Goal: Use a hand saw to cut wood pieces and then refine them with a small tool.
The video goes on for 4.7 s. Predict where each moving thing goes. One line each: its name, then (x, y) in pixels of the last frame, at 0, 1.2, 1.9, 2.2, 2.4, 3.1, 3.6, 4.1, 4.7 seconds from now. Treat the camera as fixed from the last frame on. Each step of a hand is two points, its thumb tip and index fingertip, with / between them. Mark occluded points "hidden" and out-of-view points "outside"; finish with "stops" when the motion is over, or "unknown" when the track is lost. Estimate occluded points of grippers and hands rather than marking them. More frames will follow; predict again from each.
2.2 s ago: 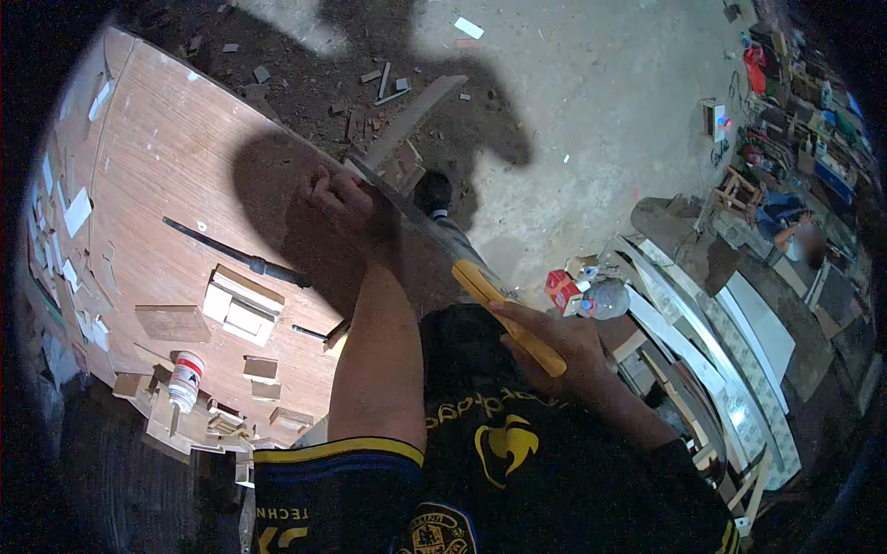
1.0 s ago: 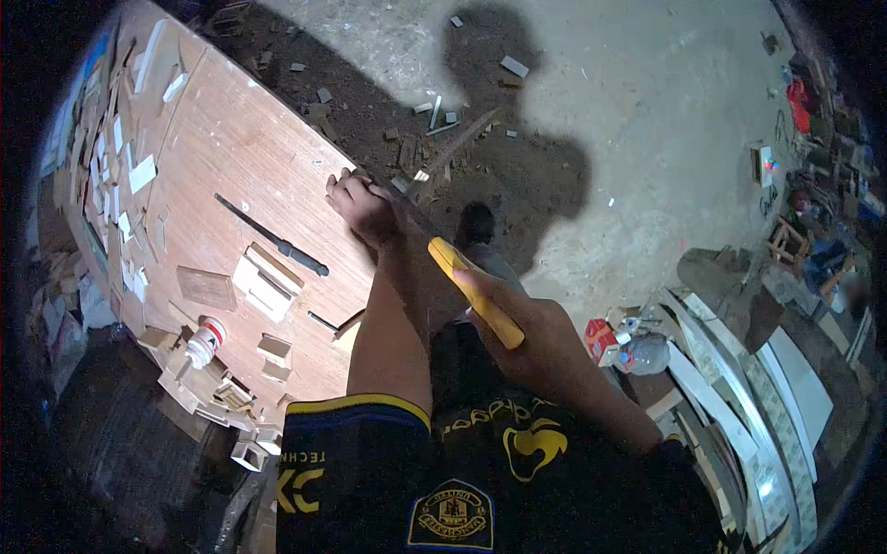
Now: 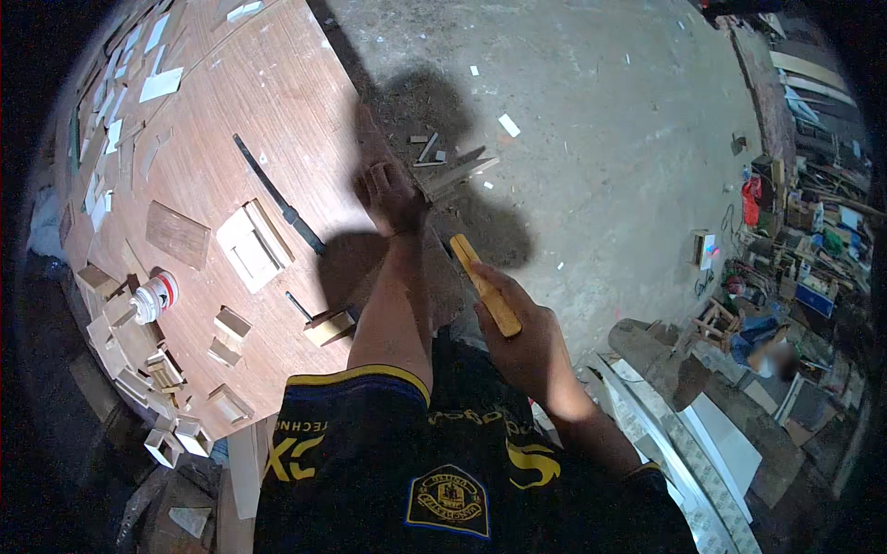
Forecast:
hand saw with yellow handle: (460, 249) (473, 243) (484, 255) (476, 253) (481, 253) (469, 246) (476, 253) (491, 264) (481, 264)
left hand: (409, 172)/(388, 160) (432, 178)/(397, 164) (420, 172)/(397, 163) (424, 174)/(401, 172) (421, 173)/(401, 173) (423, 177)/(398, 165) (434, 178)/(397, 172) (437, 176)/(399, 173) (400, 177)/(392, 175)
right hand: (482, 311)/(482, 269) (502, 315)/(500, 261) (512, 337)/(514, 280) (506, 326)/(502, 283) (507, 324)/(504, 279) (500, 316)/(496, 278) (504, 316)/(501, 275) (519, 323)/(517, 279) (519, 336)/(514, 292)

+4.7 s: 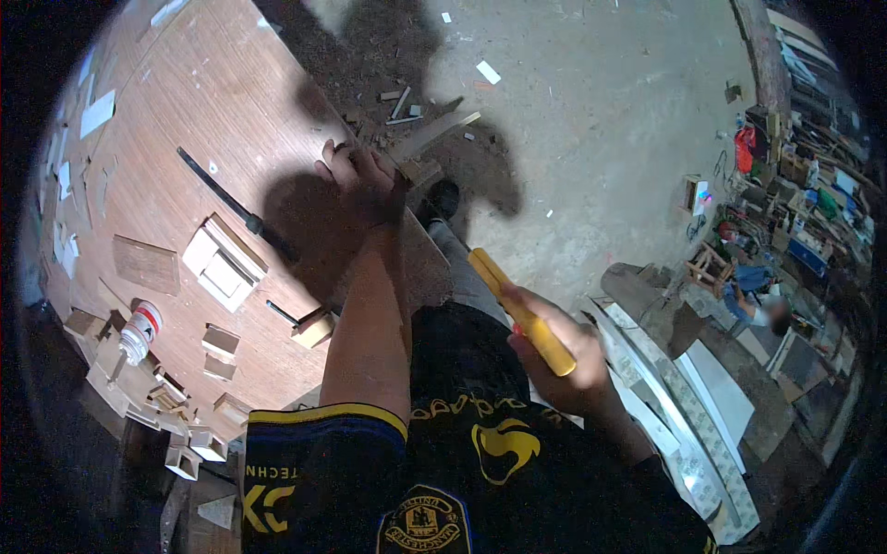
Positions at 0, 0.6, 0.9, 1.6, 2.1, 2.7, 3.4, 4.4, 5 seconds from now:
hand saw with yellow handle: (478, 260) (476, 261) (473, 256) (483, 270) (481, 243) (466, 238) (455, 227) (452, 252) (474, 263)
left hand: (381, 145)/(371, 143) (365, 147)/(364, 139) (362, 140)/(356, 140) (377, 137)/(357, 135) (389, 138)/(374, 134) (370, 145)/(368, 143) (384, 141)/(365, 134) (391, 144)/(373, 136) (383, 146)/(364, 128)
right hand: (521, 339)/(515, 292) (494, 345)/(500, 282) (495, 342)/(499, 279) (508, 341)/(512, 294) (498, 328)/(501, 274) (494, 315)/(500, 258) (491, 304)/(491, 257) (478, 330)/(487, 276) (501, 350)/(502, 302)

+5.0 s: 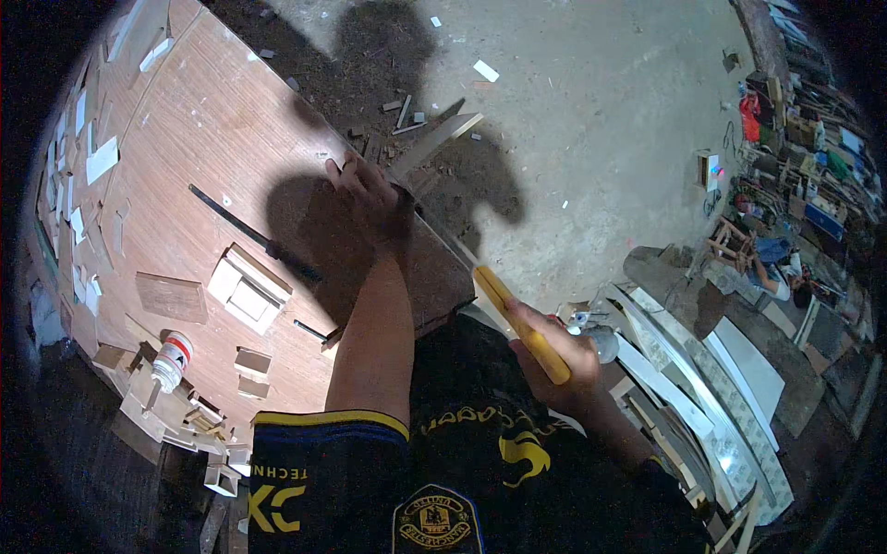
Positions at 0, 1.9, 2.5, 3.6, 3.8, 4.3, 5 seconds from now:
left hand: (380, 170)/(359, 156) (397, 172)/(381, 170) (411, 170)/(379, 173) (386, 162)/(379, 159) (383, 164)/(374, 161) (363, 177)/(360, 178) (372, 175)/(364, 179)
right hand: (518, 354)/(512, 310) (505, 339)/(506, 287) (508, 345)/(506, 294) (514, 347)/(522, 286) (509, 351)/(508, 293) (501, 368)/(492, 303) (499, 356)/(492, 287)

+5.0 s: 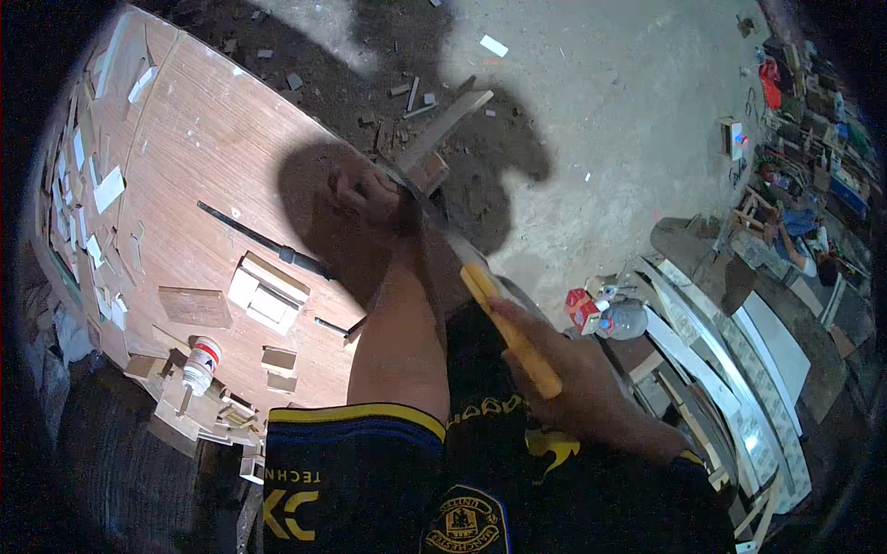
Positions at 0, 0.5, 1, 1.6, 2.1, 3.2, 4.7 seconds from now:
hand saw with yellow handle: (471, 276) (469, 275) (487, 269) (475, 270) (471, 275) (466, 241) (474, 248)
left hand: (375, 167)/(368, 171) (377, 167)/(370, 177) (376, 165)/(363, 173) (393, 167)/(368, 173) (369, 162)/(363, 162) (397, 155)/(363, 160) (386, 166)/(360, 156)
right hand: (506, 354)/(494, 286) (515, 364)/(505, 299) (529, 352)/(518, 298) (518, 352)/(505, 292) (519, 353)/(503, 298) (518, 335)/(501, 278) (517, 322)/(507, 264)

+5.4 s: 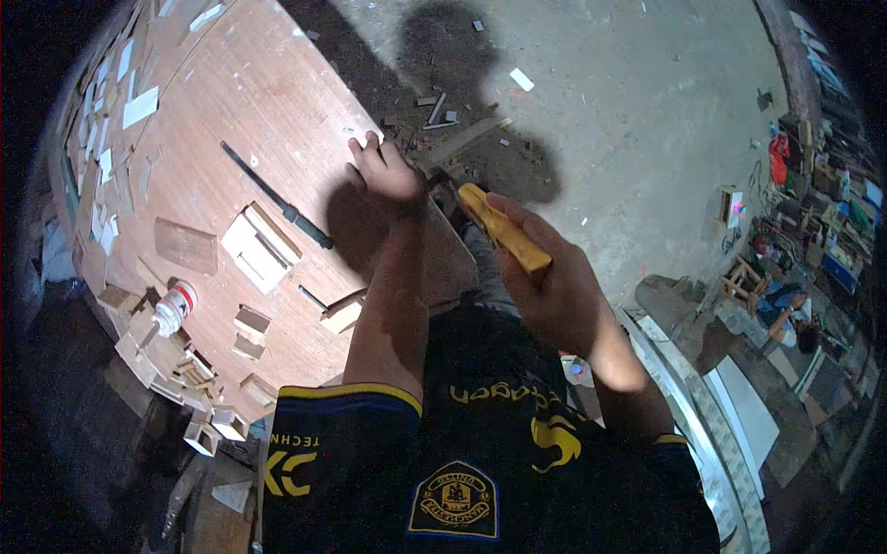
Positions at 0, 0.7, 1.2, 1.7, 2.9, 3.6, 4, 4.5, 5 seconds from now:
hand saw with yellow handle: (471, 202) (423, 209) (434, 219) (439, 211) (450, 218) (460, 203) (444, 214) (494, 256) (513, 269)
left hand: (394, 149)/(380, 147) (411, 156)/(380, 152) (418, 159)/(378, 150) (426, 157)/(384, 150) (426, 160)/(375, 148) (424, 158)/(384, 149) (417, 158)/(376, 145) (404, 164)/(381, 143) (398, 160)/(396, 152)
right hand: (494, 259)/(487, 204) (463, 274)/(448, 215) (486, 295)/(474, 243) (494, 290)/(479, 241) (506, 312)/(487, 250) (512, 299)/(494, 247) (502, 305)/(484, 251) (529, 328)/(532, 277) (538, 329)/(548, 291)

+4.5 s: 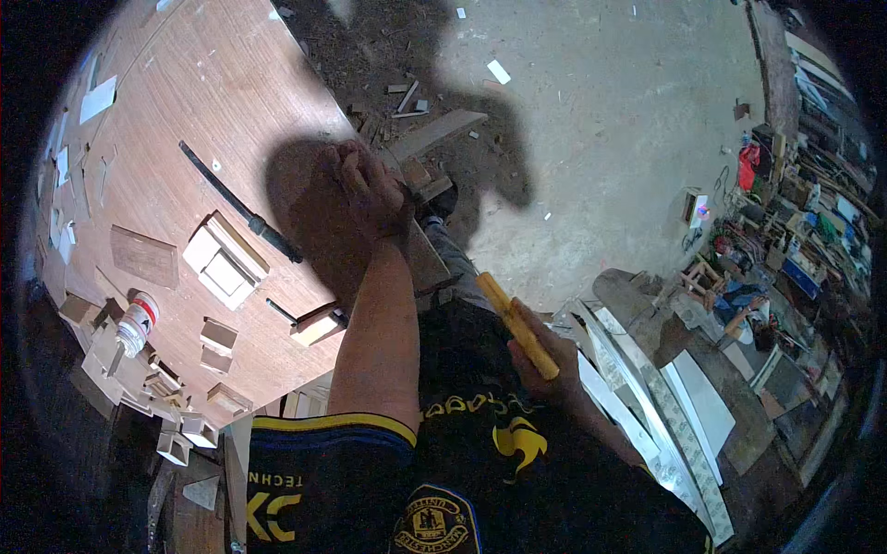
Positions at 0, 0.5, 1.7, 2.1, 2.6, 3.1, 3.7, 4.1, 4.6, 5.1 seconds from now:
hand saw with yellow handle: (485, 283) (504, 297) (260, 79) (256, 87) stops
long thin black-handled blade tool: (241, 209) (241, 209) (241, 209) (235, 194) (457, 164) (446, 253) (445, 263) (454, 267) (426, 240) (413, 214)
left hand: (385, 165)/(363, 140) (380, 160)/(378, 152) (380, 175)/(357, 160) (381, 168)/(350, 160) (382, 172)/(360, 155) (378, 176)/(359, 156) (376, 175)/(364, 161) (373, 174)/(356, 153) (375, 173)/(358, 152) (378, 174)/(369, 168)
right hand: (511, 348)/(517, 298) (519, 347)/(531, 313) (289, 135)/(260, 108) (274, 229)/(263, 195) (486, 216)/(488, 184) (484, 301)/(468, 257) (482, 327)/(468, 278) (487, 327)/(475, 279) (457, 290)/(446, 246) (445, 269)/(434, 229)

